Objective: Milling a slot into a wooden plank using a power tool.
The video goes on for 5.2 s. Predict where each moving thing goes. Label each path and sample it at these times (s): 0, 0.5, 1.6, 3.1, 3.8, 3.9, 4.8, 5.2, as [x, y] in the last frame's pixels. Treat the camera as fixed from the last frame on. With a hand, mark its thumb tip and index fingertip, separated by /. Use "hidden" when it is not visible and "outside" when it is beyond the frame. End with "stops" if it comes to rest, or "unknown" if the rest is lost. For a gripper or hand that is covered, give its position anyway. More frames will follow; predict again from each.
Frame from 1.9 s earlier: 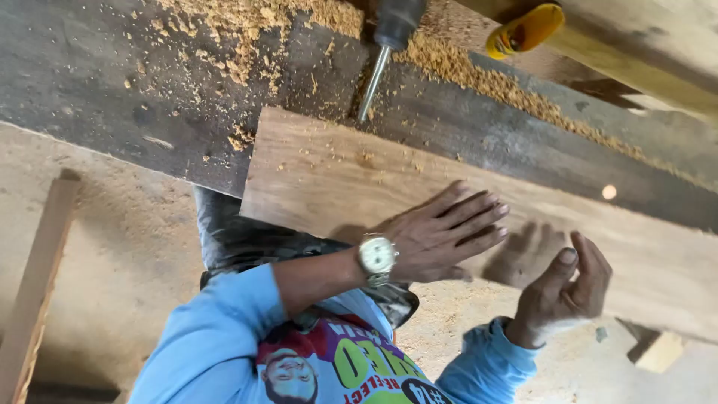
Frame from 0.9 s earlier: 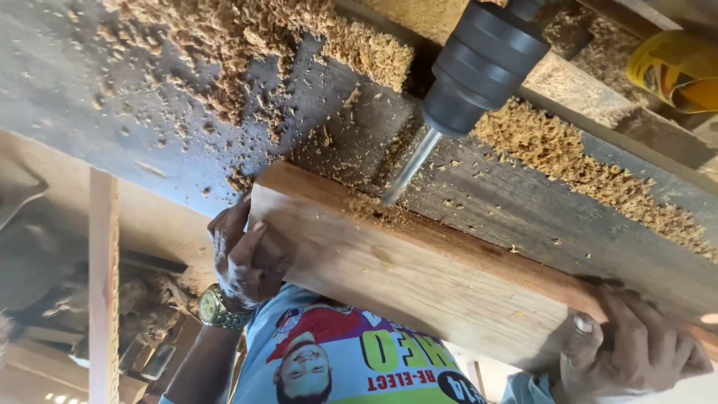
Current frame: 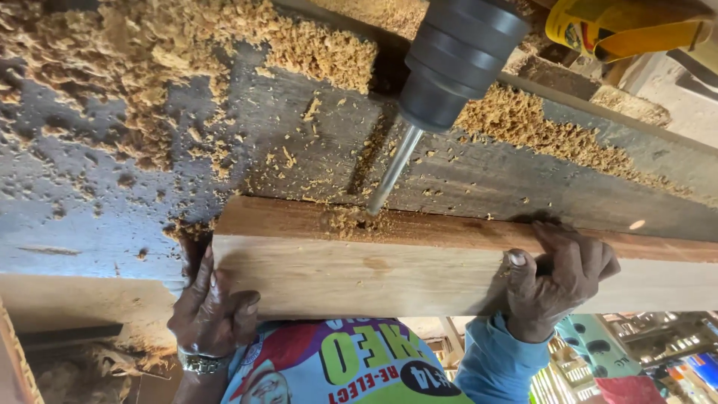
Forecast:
wide light-brown wooden plank: [454, 269] [449, 266] [433, 259] [456, 273] [494, 294] [498, 293] [501, 278] [503, 273]
left hand: [253, 291]/[222, 266] [240, 284]/[215, 260] [209, 316]/[192, 255] [159, 330]/[178, 262] [156, 330]/[190, 252] [158, 328]/[192, 252] [163, 309]/[196, 243] [166, 309]/[197, 238]
right hand: [516, 258]/[534, 231] [513, 256]/[531, 230] [511, 251]/[527, 232] [546, 288]/[576, 258] [509, 306]/[512, 284] [509, 306]/[513, 283] [519, 297]/[522, 273] [521, 293]/[525, 270]

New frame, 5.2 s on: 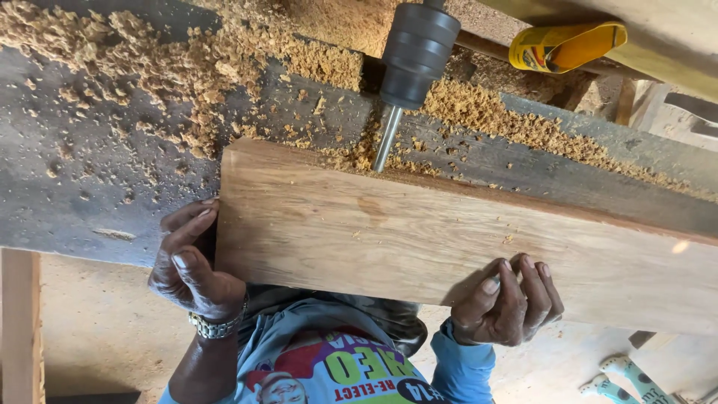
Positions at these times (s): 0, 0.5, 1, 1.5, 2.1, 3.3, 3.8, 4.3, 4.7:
wide light-brown wooden plank: [462, 246] [466, 239] [470, 235] [473, 229] [475, 221] [504, 251] [520, 288] [516, 285] [497, 269]
left hand: [180, 251]/[212, 215] [188, 244]/[213, 210] [190, 234]/[217, 207] [192, 224]/[221, 199] [194, 216]/[222, 191] [210, 213]/[230, 186] [290, 163]/[284, 124] [282, 179]/[273, 135] [203, 273]/[214, 227]
right hand: [496, 282]/[500, 263] [502, 279]/[506, 260] [504, 274]/[509, 257] [508, 269]/[512, 253] [513, 264]/[517, 250] [528, 281]/[530, 264] [507, 287]/[518, 276] [509, 286]/[512, 275] [512, 278]/[516, 264]

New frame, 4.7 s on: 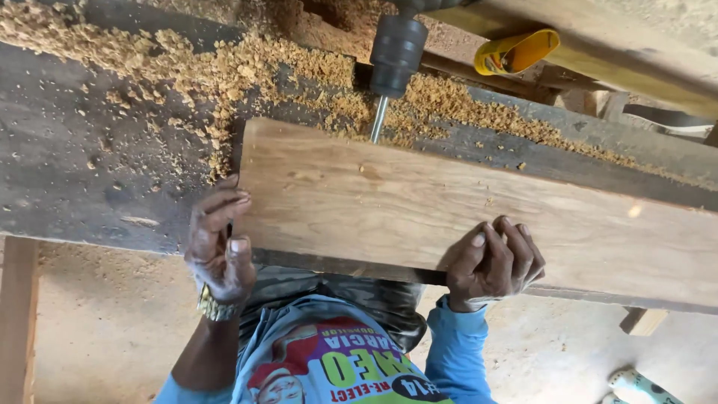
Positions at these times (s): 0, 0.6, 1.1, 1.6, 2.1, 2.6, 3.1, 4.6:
wide light-brown wooden plank: [466, 218] [461, 189] [458, 181] [464, 179] [464, 191] [475, 243] [463, 263] [449, 174]
left hand: [240, 232]/[244, 202] [227, 198]/[248, 181] [243, 196]/[254, 179] [241, 180]/[252, 168] [238, 186]/[251, 172] [300, 152]/[294, 104] [295, 180]/[296, 163] [227, 177]/[239, 173]
right hand: [483, 235]/[485, 225] [498, 230]/[493, 221] [495, 221]/[495, 215] [496, 216]/[497, 209] [505, 224]/[505, 214] [437, 242]/[447, 227] [402, 258]/[413, 242] [436, 210]/[439, 199]

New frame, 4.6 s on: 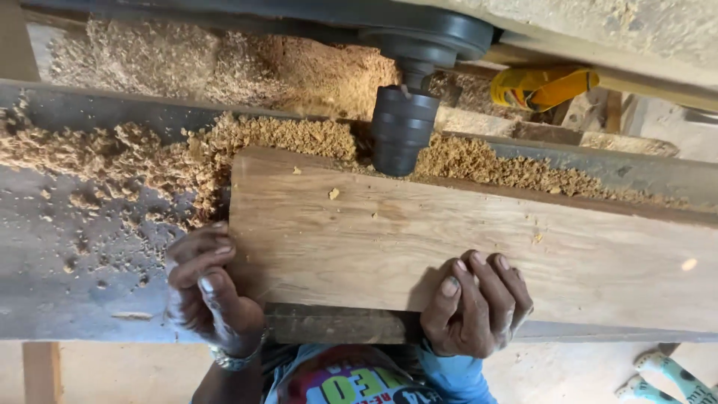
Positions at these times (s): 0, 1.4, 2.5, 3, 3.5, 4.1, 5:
wide light-brown wooden plank: [471, 245] [468, 319] [432, 275] [431, 271] [427, 272] [426, 270] [433, 255]
left hand: [208, 276]/[225, 259] [282, 295]/[277, 267] [276, 276]/[258, 249] [274, 272]/[256, 246] [275, 268]/[257, 243] [277, 263]/[259, 235] [282, 239]/[266, 208]
right hand: [456, 278]/[459, 263] [419, 341]/[437, 308] [397, 350]/[424, 299] [407, 324]/[424, 291] [423, 310]/[422, 287] [409, 314]/[421, 283] [413, 294]/[419, 269]

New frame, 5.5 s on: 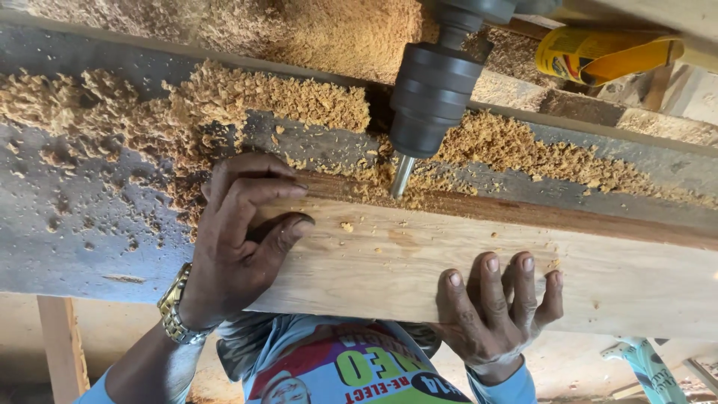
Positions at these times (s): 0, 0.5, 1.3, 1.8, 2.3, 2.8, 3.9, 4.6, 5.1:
wide light-brown wooden plank: [480, 261] [489, 250] [510, 246] [531, 309] [506, 316] [483, 292] [537, 375] outside [503, 358]
left hand: [311, 225]/[294, 191] [320, 203]/[305, 170] [332, 177]/[318, 137] [321, 213]/[308, 170] [307, 253]/[293, 220] [302, 229]/[294, 187] [278, 246]/[276, 194] [320, 368]/[318, 351] outside/[562, 370]
right hand: [450, 278]/[452, 268] [458, 267]/[458, 260] [465, 261]/[467, 254] [463, 279]/[475, 264] [415, 325]/[454, 288] [458, 278]/[457, 277] [389, 335]/[440, 318] [378, 392]/[416, 382] outside

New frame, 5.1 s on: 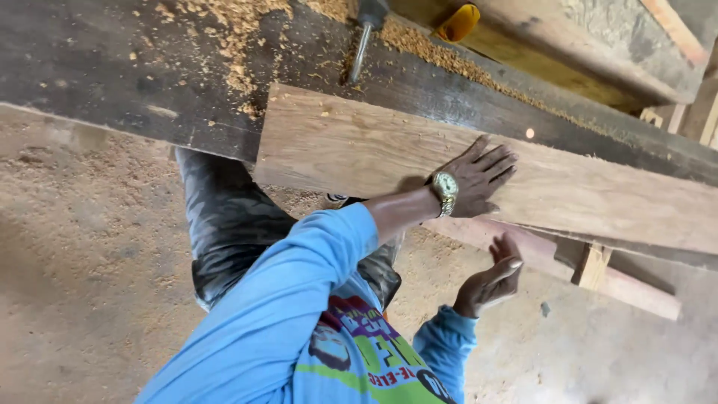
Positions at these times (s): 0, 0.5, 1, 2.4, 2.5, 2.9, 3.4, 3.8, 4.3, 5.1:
wide light-brown wooden plank: [477, 174] [458, 162] [456, 159] [430, 157] [428, 156] [423, 156] [372, 234] [366, 308] [375, 258] [337, 206]
left hand: [495, 209]/[513, 166] [42, 129]/outside [262, 145]/[269, 110] [284, 184]/[271, 182] [286, 189]/[273, 185] [270, 186]/[261, 179] [426, 166]/[419, 143] [100, 169]/[87, 163] [164, 224]/[190, 226] [214, 299]/[174, 245]
right hand: [521, 266]/[510, 237] [495, 214]/[499, 204] [485, 164]/[504, 157] [480, 145]/[497, 146] [484, 145]/[496, 146] [480, 153]/[486, 150] [495, 211]/[495, 206] [486, 230]/[484, 222] [484, 260]/[481, 248] [421, 165]/[423, 181]

